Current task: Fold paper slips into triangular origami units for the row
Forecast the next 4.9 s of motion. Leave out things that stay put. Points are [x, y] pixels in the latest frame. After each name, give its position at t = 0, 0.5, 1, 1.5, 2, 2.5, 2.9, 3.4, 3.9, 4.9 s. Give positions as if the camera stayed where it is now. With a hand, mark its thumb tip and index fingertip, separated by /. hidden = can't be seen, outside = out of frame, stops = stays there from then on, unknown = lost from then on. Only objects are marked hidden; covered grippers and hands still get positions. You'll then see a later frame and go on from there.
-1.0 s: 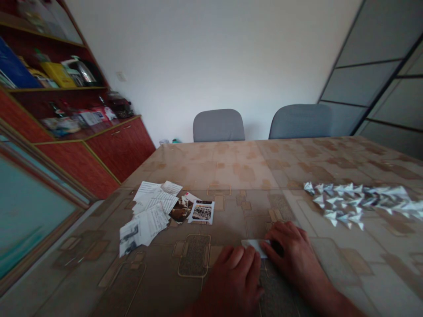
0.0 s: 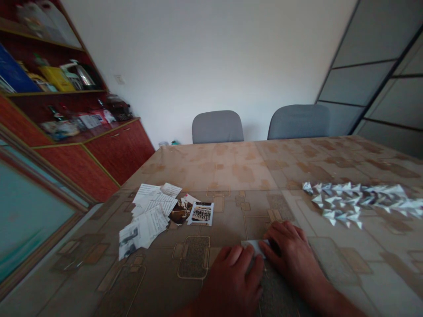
white and teal paper slip: [255, 247] [255, 248] [257, 248] [257, 248] [259, 256] [257, 252] [258, 262] [268, 248] [265, 261] [265, 247]
left hand: [263, 287]/[261, 259] [253, 287]/[253, 264] [252, 287]/[253, 264] [255, 262]/[250, 259] [246, 253]/[250, 258] [241, 251]/[247, 255] [248, 261]/[255, 265] [233, 243]/[238, 246] [253, 253]/[257, 259] [258, 262]/[257, 221]
right hand: [264, 243]/[267, 248] [267, 242]/[264, 237] [266, 246]/[263, 220] [267, 250]/[259, 248] [267, 251]/[267, 259] [288, 232]/[286, 239] [264, 255]/[269, 265] [280, 236]/[283, 247] [274, 250]/[274, 259] [278, 238]/[280, 252]

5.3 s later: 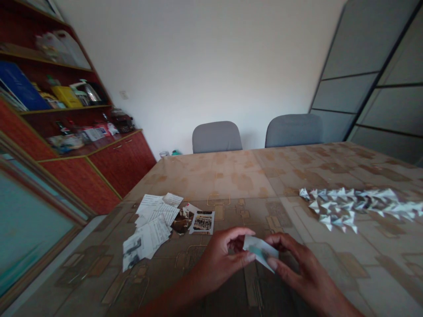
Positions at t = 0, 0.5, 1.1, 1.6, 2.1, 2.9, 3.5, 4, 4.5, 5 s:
white and teal paper slip: [261, 252] [255, 260] [256, 267] [258, 256] [256, 254] [257, 250] stops
left hand: [256, 257]/[255, 237] [244, 253]/[253, 235] [244, 260]/[254, 231] [244, 262]/[253, 264] [252, 261]/[249, 265] [256, 273]/[258, 260] [255, 274]/[256, 262] [256, 273]/[254, 268] [255, 280]/[256, 267] [249, 281]/[252, 264]
right hand: [268, 257]/[265, 252] [269, 262]/[269, 274] [268, 266]/[259, 271] [276, 260]/[261, 262] [264, 255]/[269, 265] [264, 249]/[270, 254] [264, 247]/[270, 254] [265, 248]/[271, 253] [269, 246]/[266, 237] [275, 249]/[268, 227]

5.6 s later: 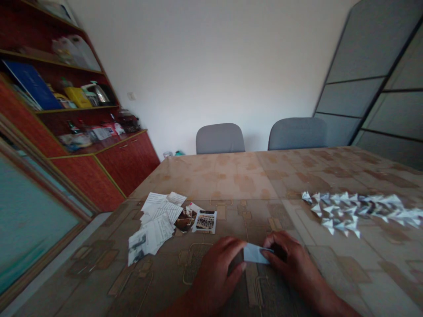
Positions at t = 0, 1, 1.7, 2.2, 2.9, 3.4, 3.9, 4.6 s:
white and teal paper slip: [256, 254] [257, 261] [258, 262] [265, 260] stops
left hand: [242, 266]/[249, 249] [249, 266]/[249, 278] [250, 262]/[247, 273] [254, 273]/[259, 268] [264, 289]/[266, 271] [264, 285]/[265, 270] [255, 289]/[257, 272] [253, 286]/[255, 273]
right hand: [264, 250]/[267, 255] [261, 254]/[263, 262] [262, 253]/[260, 257] [265, 249]/[266, 257] [272, 246]/[272, 248] [274, 257]/[271, 245] [277, 257]/[272, 242] [286, 260]/[273, 234]

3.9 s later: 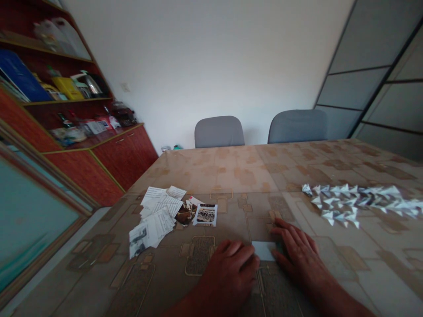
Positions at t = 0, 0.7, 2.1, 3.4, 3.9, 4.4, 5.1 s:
white and teal paper slip: [264, 251] [266, 251] [266, 251] [263, 246] [262, 239] [262, 251] [265, 254]
left hand: [257, 278]/[258, 262] [254, 276]/[257, 263] [258, 273]/[261, 264] [243, 267]/[250, 255] [249, 242]/[249, 248] [248, 251]/[252, 256] [267, 281]/[262, 264]
right hand: [278, 248]/[273, 234] [286, 250]/[274, 226] unknown

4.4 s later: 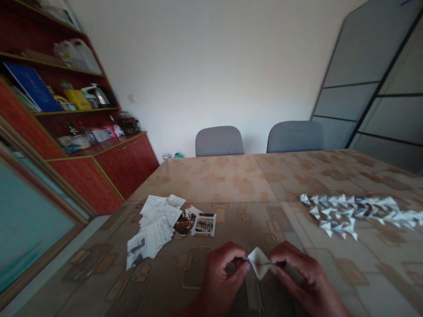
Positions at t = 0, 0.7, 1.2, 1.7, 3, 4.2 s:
white and teal paper slip: [259, 262] [263, 266] [257, 268] [258, 262] [271, 280] [264, 261]
left hand: [246, 263]/[250, 268] [264, 295]/[260, 276] [248, 275]/[252, 274] [260, 274]/[252, 277] [263, 281]/[262, 287] [258, 264]/[255, 273]
right hand: [273, 268]/[272, 276] [267, 268]/[269, 277] [263, 271]/[267, 270] [265, 266]/[266, 265] [265, 261]/[272, 277] [266, 264]/[266, 257]

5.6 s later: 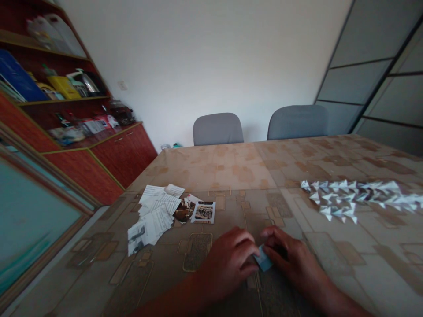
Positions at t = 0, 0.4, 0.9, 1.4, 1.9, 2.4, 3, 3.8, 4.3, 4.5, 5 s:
left hand: [260, 267]/[258, 259] [265, 266]/[257, 266] [268, 273]/[258, 268] [261, 262]/[260, 267] [264, 266]/[263, 267] [258, 263]/[260, 262] [257, 261]/[258, 260] [259, 272]/[263, 266] [258, 271]/[262, 264] [257, 268]/[261, 263] [258, 267]/[256, 265]
right hand: [265, 247]/[262, 242] [267, 248]/[267, 255] [275, 264]/[270, 267] [273, 260]/[274, 266] [274, 260]/[276, 267] [275, 258]/[274, 265] [274, 258]/[274, 261] [276, 256]/[275, 258] [274, 248]/[273, 250] [272, 248]/[266, 248] [268, 254]/[261, 255]

